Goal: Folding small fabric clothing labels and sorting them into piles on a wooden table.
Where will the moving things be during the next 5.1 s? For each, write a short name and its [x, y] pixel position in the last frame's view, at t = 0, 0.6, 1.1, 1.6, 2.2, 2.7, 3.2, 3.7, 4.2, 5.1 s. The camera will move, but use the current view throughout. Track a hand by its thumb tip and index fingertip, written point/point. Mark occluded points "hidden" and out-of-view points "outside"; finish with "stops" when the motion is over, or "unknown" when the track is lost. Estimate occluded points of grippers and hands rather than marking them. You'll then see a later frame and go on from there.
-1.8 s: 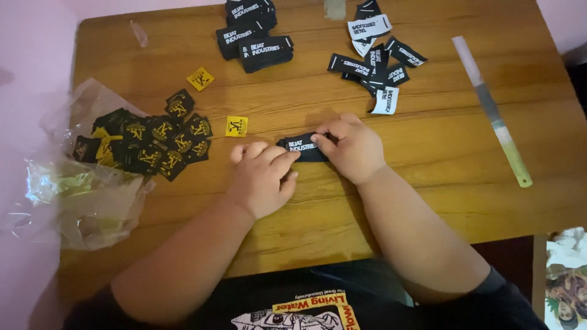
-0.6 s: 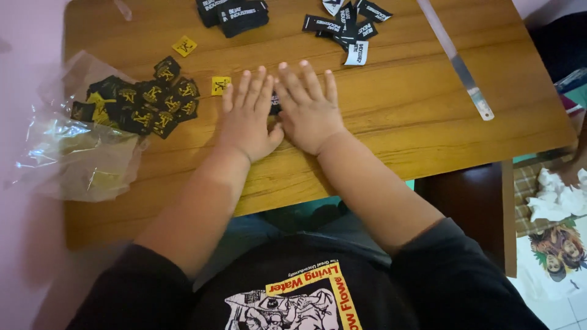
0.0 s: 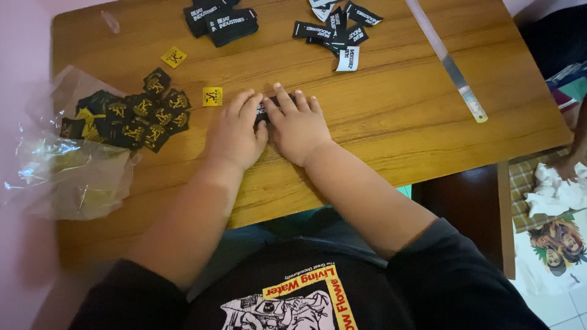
black Bejat Industries fabric label: [348, 60] [341, 59] [335, 74] [265, 137] [283, 126] [278, 133] [283, 122] [280, 111] [329, 83] [285, 139]
left hand: [262, 124]/[261, 95] [261, 128]/[256, 106] [258, 127]/[258, 113] [229, 109]/[259, 99] [262, 119]/[265, 113] [260, 130]/[273, 119] [275, 132]/[270, 129] [254, 112]/[258, 124] [259, 118]/[264, 116] [286, 142]/[277, 132]
right hand: [274, 131]/[266, 100] [310, 92]/[318, 72] [328, 82]/[341, 70] [269, 128]/[268, 137] [285, 116]/[271, 107] [279, 139]/[284, 132] [289, 120]/[286, 128] [289, 109]/[289, 117] [346, 58]/[326, 60] [274, 148]/[278, 147]

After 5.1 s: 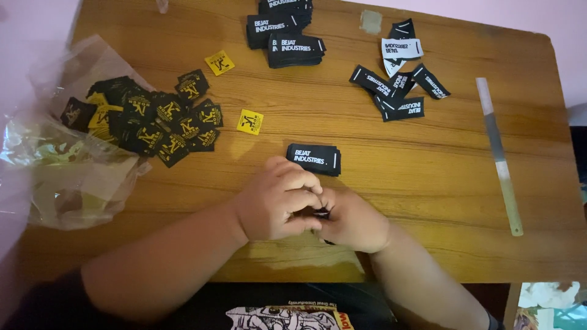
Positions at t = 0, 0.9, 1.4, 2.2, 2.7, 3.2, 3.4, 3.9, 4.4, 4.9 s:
black Bejat Industries fabric label: [321, 214] [324, 181] [317, 158] [315, 169] [315, 168] [314, 167] [314, 167] [314, 167] [314, 167] hidden
black Bejat Industries fabric label: [371, 82] [371, 82] [371, 82] [371, 82] [371, 82] [371, 82] [371, 82] [371, 79] [384, 60] [310, 158]
left hand: [325, 224]/[316, 207] [307, 173]/[303, 175] [302, 150]/[295, 151] [312, 182]/[319, 141] [306, 185]/[314, 143] [308, 185]/[315, 144] [307, 185]/[313, 148] [304, 185]/[311, 140] [306, 179]/[312, 144] [293, 167]/[294, 166]
right hand: [305, 217]/[310, 218] [314, 194]/[316, 187] [332, 161]/[343, 143] [309, 173]/[306, 155] [309, 182]/[310, 151] [345, 136]/[357, 122] [380, 97]/[380, 93] [381, 88]/[388, 81] [382, 78]/[385, 78] [308, 160]/[307, 162]

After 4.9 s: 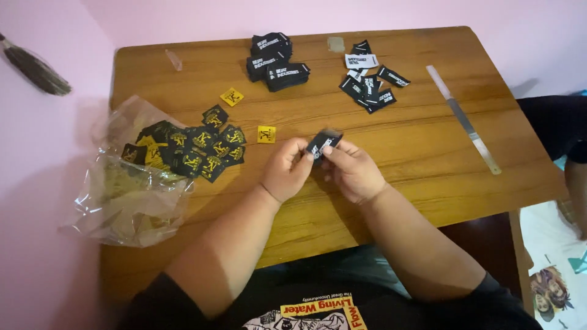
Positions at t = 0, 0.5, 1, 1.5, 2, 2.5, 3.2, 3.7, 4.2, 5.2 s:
black Bejat Industries fabric label: [382, 100] [382, 100] [382, 100] [382, 100] [382, 100] [382, 101] [432, 73] [411, 88] [336, 140] [332, 138]
left hand: [312, 155]/[313, 154] [319, 163]/[316, 150] [316, 157]/[315, 153] [321, 166]/[325, 146] [324, 164]/[324, 154] [328, 167]/[325, 142] [324, 164]/[325, 144] [324, 163]/[323, 143] [328, 157]/[326, 146] [316, 155]/[315, 141]
right hand: [322, 146]/[321, 149] [329, 147]/[331, 147] [334, 151]/[335, 139] [331, 154]/[329, 127] [331, 164]/[329, 146] [385, 102]/[399, 100] [423, 84]/[457, 64] [408, 85]/[421, 79] [327, 163]/[323, 148] [344, 146]/[340, 132]

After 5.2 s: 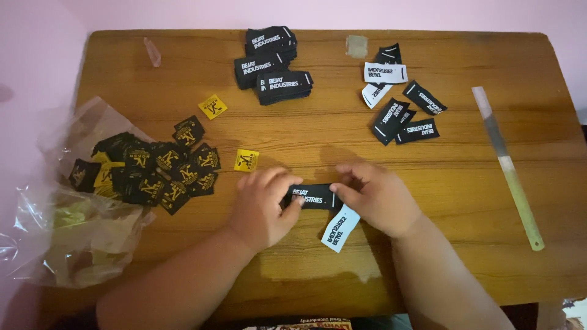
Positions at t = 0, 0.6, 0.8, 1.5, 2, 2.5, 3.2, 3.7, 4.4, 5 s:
black Bejat Industries fabric label: [340, 228] [340, 228] [346, 229] [320, 216] [311, 217] [355, 170] [330, 199] [323, 205] [312, 196] [313, 193]
left hand: [299, 199]/[301, 179] [307, 214]/[311, 186] [307, 216]/[310, 183] [310, 229]/[319, 201] [310, 218]/[306, 197] [298, 201]/[295, 186] [309, 218]/[306, 195] [313, 217]/[309, 187] [300, 202]/[301, 176] [309, 216]/[310, 180]
right hand: [338, 189]/[338, 169] [353, 223]/[353, 195] [354, 217]/[348, 205] [318, 225]/[314, 237] [313, 220]/[312, 214] [380, 168]/[379, 167] [347, 190]/[347, 170] [339, 198]/[346, 189] [330, 196]/[333, 181] [395, 146]/[409, 136]

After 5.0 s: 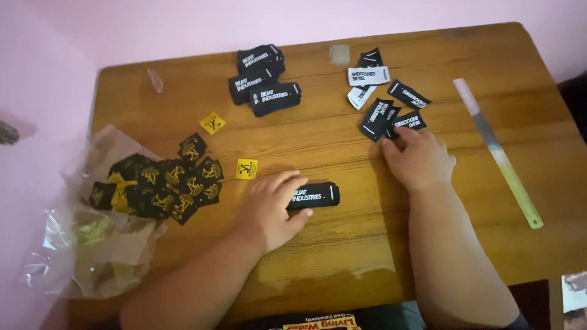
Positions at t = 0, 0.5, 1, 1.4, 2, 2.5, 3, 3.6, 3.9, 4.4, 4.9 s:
black Bejat Industries fabric label: [406, 124] [424, 135] [335, 180] [307, 197] [306, 199] [311, 209] [307, 204] [307, 204] [307, 204] hidden hidden
black Bejat Industries fabric label: [409, 94] [409, 94] [409, 94] [409, 94] [409, 94] [409, 94] [409, 96] [440, 109] [303, 163] [309, 198] [312, 194]
left hand: [307, 213]/[306, 180] [303, 206]/[299, 177] [295, 199]/[293, 170] [295, 190]/[293, 194] [306, 213]/[296, 182] [303, 215]/[309, 193] [306, 215]/[313, 196] [309, 213]/[309, 182] [308, 209]/[286, 162] [309, 223]/[306, 174] [308, 215]/[308, 185]
right hand: [383, 141]/[397, 131] [411, 141]/[437, 137] [341, 183]/[333, 169] [316, 207]/[312, 172] [326, 190]/[332, 184] [321, 213]/[317, 191] [421, 121]/[425, 113] [461, 117]/[459, 122] [319, 169]/[315, 170] [321, 197]/[321, 202] [332, 179]/[329, 164]

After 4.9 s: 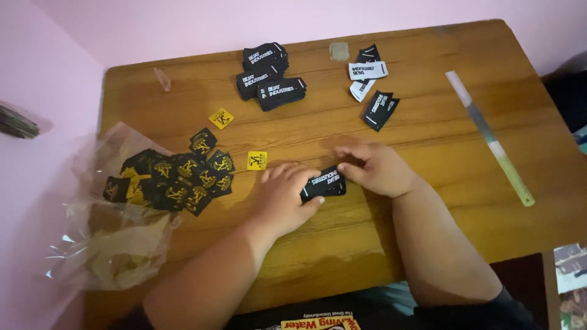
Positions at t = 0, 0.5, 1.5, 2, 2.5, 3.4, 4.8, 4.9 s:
black Bejat Industries fabric label: [378, 110] [378, 110] [378, 110] [378, 110] [378, 110] [380, 106] [360, 125] [335, 153]
black Bejat Industries fabric label: [392, 106] [392, 106] [392, 106] [392, 106] [392, 106] [392, 106] [376, 118] [376, 120]
left hand: [320, 201]/[318, 173] [318, 199]/[316, 169] [332, 209]/[329, 197] [310, 189]/[307, 171] [305, 186]/[309, 174] [318, 199]/[316, 175] [307, 185]/[305, 164] [307, 183]/[296, 158]
right hand: [341, 166]/[337, 152] [334, 170]/[334, 168] [327, 204]/[317, 164] [331, 182]/[329, 169] [322, 175]/[320, 173] [357, 136]/[375, 116] [367, 137]/[366, 137] [348, 163]/[349, 161]

